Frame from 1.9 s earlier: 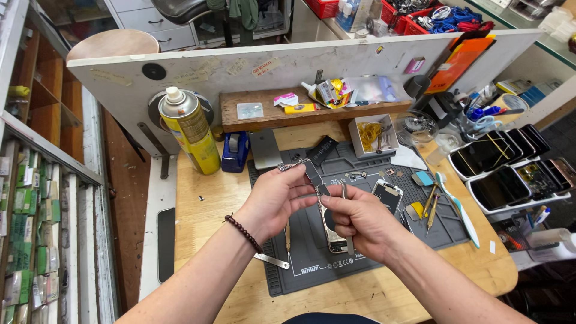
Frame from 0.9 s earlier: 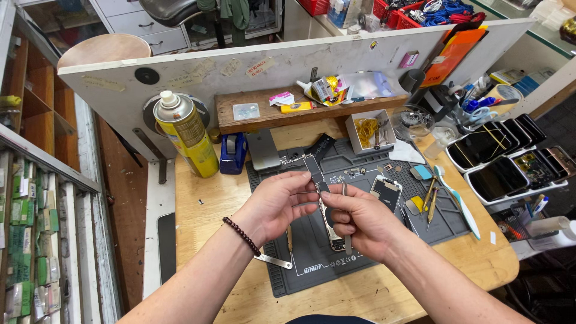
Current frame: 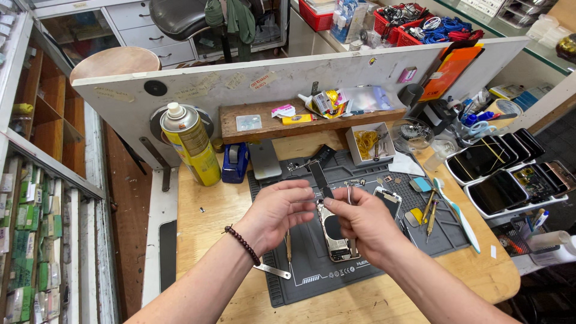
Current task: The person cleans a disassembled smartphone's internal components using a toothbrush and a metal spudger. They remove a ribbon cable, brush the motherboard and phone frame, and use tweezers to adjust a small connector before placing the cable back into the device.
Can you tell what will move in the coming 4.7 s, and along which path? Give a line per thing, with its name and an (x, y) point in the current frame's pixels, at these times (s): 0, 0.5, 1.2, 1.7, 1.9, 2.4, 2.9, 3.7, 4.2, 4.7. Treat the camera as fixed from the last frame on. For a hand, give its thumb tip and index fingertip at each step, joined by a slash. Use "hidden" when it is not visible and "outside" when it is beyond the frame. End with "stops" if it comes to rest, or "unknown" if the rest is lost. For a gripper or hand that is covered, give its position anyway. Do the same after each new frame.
smartphone motherboard: (320, 179) (323, 188) (316, 197) (310, 177) (306, 157) (315, 153) (319, 201) (306, 197) (307, 209) (298, 221)
curved metal tweezers: (351, 216) (377, 178) (348, 214) (307, 92) (308, 44) outside (402, 246) (304, 220) (302, 257) (264, 296)
left hand: (307, 187)/(308, 184) (298, 166)/(303, 167) (298, 179)/(311, 175) (290, 158)/(301, 155) (288, 138)/(297, 142) (302, 142)/(308, 142) (310, 190)/(318, 186) (298, 195)/(308, 190) (299, 207)/(309, 205) (289, 217)/(302, 212)
right hand: (328, 202)/(333, 200) (331, 203)/(338, 189) (319, 213)/(315, 198) (313, 187)/(319, 176) (311, 170)/(311, 169) (321, 164)/(320, 167) (328, 221)/(329, 222) (315, 213)/(315, 219) (315, 225)/(314, 232) (308, 236)/(305, 242)

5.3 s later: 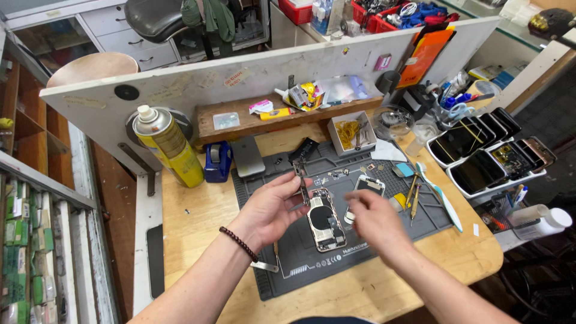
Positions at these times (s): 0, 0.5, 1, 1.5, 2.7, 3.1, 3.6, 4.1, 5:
smartphone motherboard: (301, 183) (357, 178) (353, 131) (292, 56) (100, 147) (103, 162) (139, 162) (138, 152) (136, 152)
curved metal tweezers: (382, 221) (427, 223) (429, 183) stops
white and teal toothbrush: (441, 195) (441, 195) (458, 164) (404, 81) (154, 80) (149, 66) (189, 146) (181, 138) (188, 129)
left hand: (296, 177)/(301, 172) (349, 169)/(355, 169) (343, 122)/(350, 118) (276, 43)/(300, 47) (84, 139)/(103, 142) (86, 153)/(106, 156) (123, 151)/(144, 145) (118, 139)/(140, 134) (117, 137)/(141, 138)
right hand: (351, 200)/(345, 200) (431, 192)/(439, 188) (462, 145)/(462, 141) (430, 57)/(414, 53) (110, 81)/(90, 55) (113, 68)/(92, 44) (160, 149)/(131, 124) (152, 135)/(120, 111) (166, 129)/(140, 106)

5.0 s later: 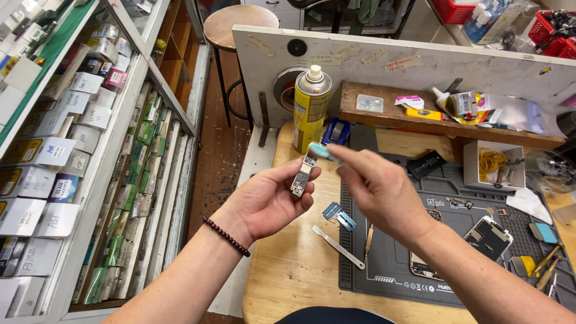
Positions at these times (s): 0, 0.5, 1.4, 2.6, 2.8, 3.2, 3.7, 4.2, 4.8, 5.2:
smartphone motherboard: (303, 174) (304, 176) (305, 169) (315, 176) (344, 194) (383, 213) (390, 210) (371, 199) (339, 190) (341, 187)
curved metal tweezers: (552, 288) (552, 288) (552, 288) (552, 288) (552, 288) (552, 288) (512, 315) (461, 225) (413, 157) (406, 170)
white and teal toothbrush: (345, 165) (345, 168) (354, 154) (382, 172) (438, 214) (559, 311) (530, 291) stops
left hand: (296, 158)/(310, 163) (297, 161)/(310, 164) (295, 161)/(309, 157) (304, 167)/(316, 169) (336, 184)/(346, 190) (378, 205)/(386, 203) (386, 205)/(390, 199) (364, 192)/(375, 185) (330, 186)/(346, 177) (332, 181)/(351, 176)
right hand: (342, 171)/(331, 145) (338, 176)/(332, 149) (350, 161)/(348, 141) (378, 176)/(378, 165) (435, 214)/(441, 202) (554, 290)/(569, 288) (531, 293)/(537, 302) (474, 208)/(465, 196) (381, 174)/(377, 166) (368, 173)/(378, 167)

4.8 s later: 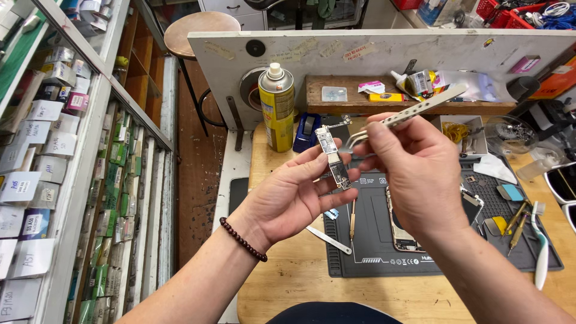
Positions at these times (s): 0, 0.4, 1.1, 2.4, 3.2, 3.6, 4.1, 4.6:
smartphone motherboard: (333, 157) (334, 154) (329, 152) (324, 150) (323, 150) stops
curved metal tweezers: (407, 114) (395, 125) (388, 126) (380, 126) (378, 121) (376, 129) stops
left hand: (321, 154)/(338, 143) (324, 149)/(344, 140) (319, 147)/(337, 136) (312, 146)/(330, 138) (311, 146)/(328, 140) (309, 143)/(326, 137) stops
right hand: (378, 129)/(372, 122) (364, 131)/(373, 122) (361, 132)/(367, 124) (357, 134)/(362, 127) (359, 129)/(359, 122) (350, 140)/(357, 130) (346, 140)/(353, 131) (347, 141)/(351, 131)

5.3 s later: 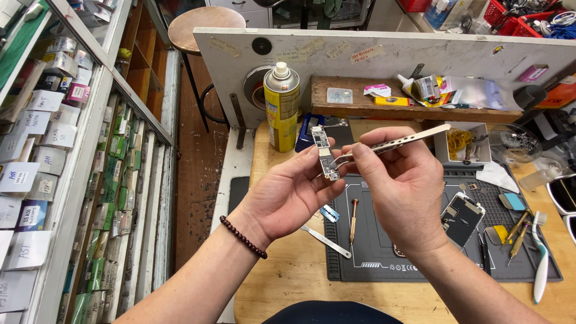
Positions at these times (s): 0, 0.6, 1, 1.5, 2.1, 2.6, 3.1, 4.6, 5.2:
smartphone motherboard: (324, 152) (321, 152) (336, 170) (400, 198) (400, 186) (329, 178) (261, 158) (268, 162) (271, 155)
curved metal tweezers: (392, 143) (390, 144) (423, 168) (524, 264) (505, 255) stops
white and teal toothbrush: (542, 256) (542, 256) (542, 256) (542, 256) (541, 257) (423, 165) (304, 96) (287, 89) (289, 92)
left hand: (311, 146)/(330, 144) (307, 147)/(326, 144) (325, 162)/(340, 168) (394, 188)/(405, 196) (392, 178)/(402, 184) (320, 170)/(331, 177) (250, 152)/(263, 158) (259, 153)/(269, 160) (261, 148)/(277, 156)
right hand: (360, 150)/(364, 140) (359, 151)/(362, 140) (406, 174)/(403, 180) (508, 271)/(525, 288) (533, 251)/(544, 251) (420, 170)/(412, 160) (296, 100)/(289, 88) (283, 90)/(267, 71) (288, 94)/(270, 75)

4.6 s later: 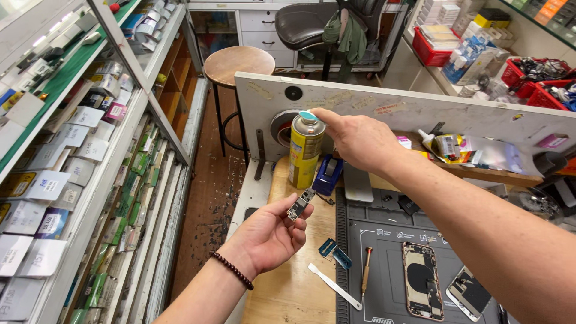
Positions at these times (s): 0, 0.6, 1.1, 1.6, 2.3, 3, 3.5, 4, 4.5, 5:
smartphone motherboard: (301, 203) (307, 198) (305, 204) (316, 210) (316, 209) (321, 215) (318, 212) (321, 204) (327, 217) (305, 172)
white and teal toothbrush: (331, 130) (332, 134) (332, 204) (348, 207) (367, 196) (362, 210) (368, 209) (369, 237) (364, 188) (331, 128)
left hand: (293, 193)/(301, 202) (296, 189)/(312, 200) (296, 194)/(310, 198) (307, 200)/(320, 207) (306, 199)/(319, 206) (311, 205)/(324, 212) (308, 204)/(320, 207) (320, 207)/(322, 196) (316, 212)/(321, 215) (296, 171)/(302, 172)
right hand: (326, 131)/(312, 110) (331, 135)/(314, 113) (326, 209)/(313, 169) (349, 213)/(333, 176) (365, 200)/(351, 166) (363, 221)/(346, 181) (363, 214)/(352, 182) (350, 218)/(343, 219) (344, 197)/(338, 193) (324, 129)/(316, 106)

